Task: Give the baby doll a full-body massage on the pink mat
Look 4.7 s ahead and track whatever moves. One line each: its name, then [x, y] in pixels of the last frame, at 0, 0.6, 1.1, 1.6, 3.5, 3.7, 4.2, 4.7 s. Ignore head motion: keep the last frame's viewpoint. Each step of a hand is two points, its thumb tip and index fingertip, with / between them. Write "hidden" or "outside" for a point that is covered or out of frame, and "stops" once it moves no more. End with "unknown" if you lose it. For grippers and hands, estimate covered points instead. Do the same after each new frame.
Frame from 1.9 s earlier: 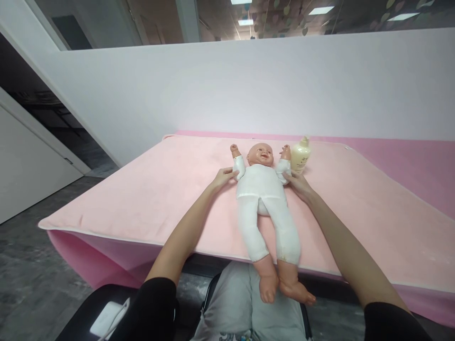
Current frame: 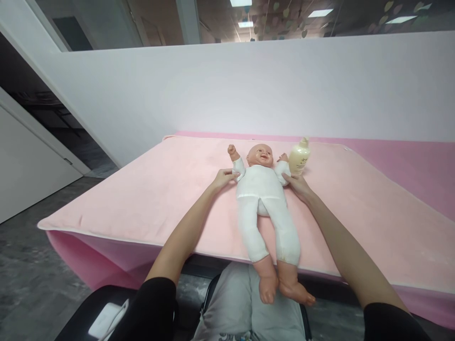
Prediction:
left hand: [241, 175]/[241, 174] [234, 180]/[239, 173] [238, 178]/[240, 174] [239, 170]/[239, 176] [242, 173]/[241, 175] [242, 173]/[240, 176] [241, 172]/[240, 176] [237, 181]/[239, 176]
right hand: [282, 174]/[280, 175] [282, 184]/[283, 177] [285, 182]/[282, 176] [282, 172]/[280, 173] [280, 177]/[280, 173] [280, 175]/[279, 176] [281, 175]/[279, 176] [281, 182]/[282, 177]

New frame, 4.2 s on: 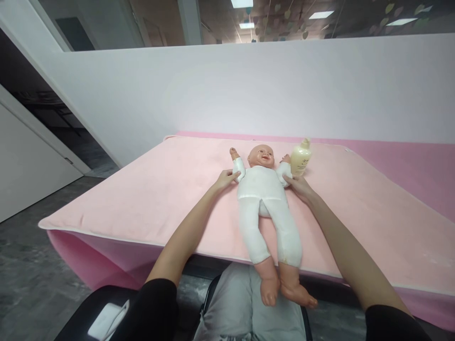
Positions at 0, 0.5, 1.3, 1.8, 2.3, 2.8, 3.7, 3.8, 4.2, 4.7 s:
baby doll with white body: [262, 199] [262, 199] [262, 198] [261, 198] [261, 198] [261, 198] [259, 192] [258, 193] [259, 192] [261, 189]
left hand: [242, 173]/[241, 177] [238, 181]/[240, 177] [243, 174]/[240, 179] [242, 181]/[241, 179] [232, 183]/[236, 183] [236, 183]/[237, 175] [240, 179]/[246, 170] [243, 179]/[246, 174] [240, 180]/[241, 181] [244, 184]/[242, 179]
right hand: [282, 176]/[280, 176] [282, 183]/[283, 178] [281, 174]/[280, 176] [283, 178]/[281, 176] [287, 183]/[281, 178] [285, 180]/[283, 176] [278, 180]/[275, 181] [275, 182]/[275, 183] [272, 180]/[273, 173] [278, 179]/[284, 172]

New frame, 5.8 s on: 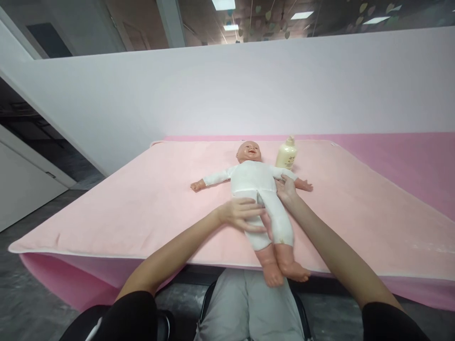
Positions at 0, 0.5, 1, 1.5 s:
left hand: [254, 224]/[262, 225] [268, 243]/[275, 250] [239, 198]/[233, 180] [247, 183]/[242, 165]
right hand: [279, 176]/[274, 173] [296, 171]/[294, 171] [294, 169]/[300, 164] [272, 181]/[265, 168]

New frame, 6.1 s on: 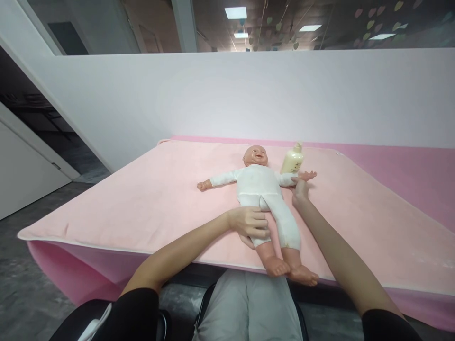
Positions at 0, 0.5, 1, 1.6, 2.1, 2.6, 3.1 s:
left hand: [258, 258]/[265, 235] [260, 232]/[264, 231] unknown

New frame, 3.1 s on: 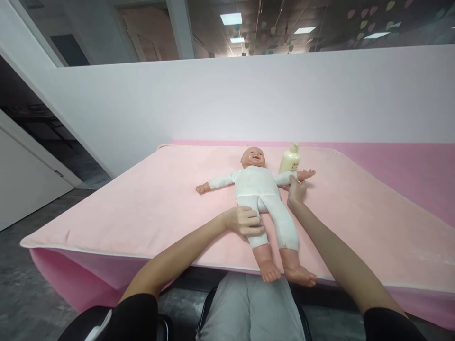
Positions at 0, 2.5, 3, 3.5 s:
right hand: [290, 177]/[297, 173] [275, 182]/[273, 171] [281, 177]/[286, 176] [288, 176]/[296, 171]

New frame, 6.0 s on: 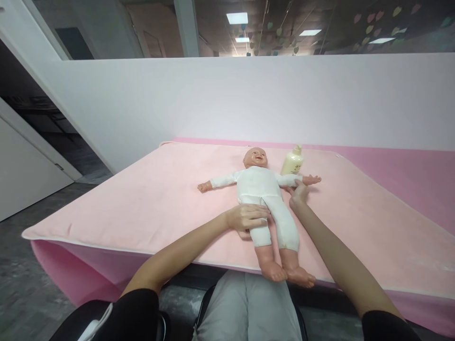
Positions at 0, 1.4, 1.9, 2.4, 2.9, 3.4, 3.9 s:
right hand: [295, 181]/[312, 175] [279, 187]/[273, 175] [292, 182]/[305, 170] [282, 185]/[284, 190] [281, 209]/[287, 204] [284, 223]/[267, 215] [278, 214]/[266, 212]

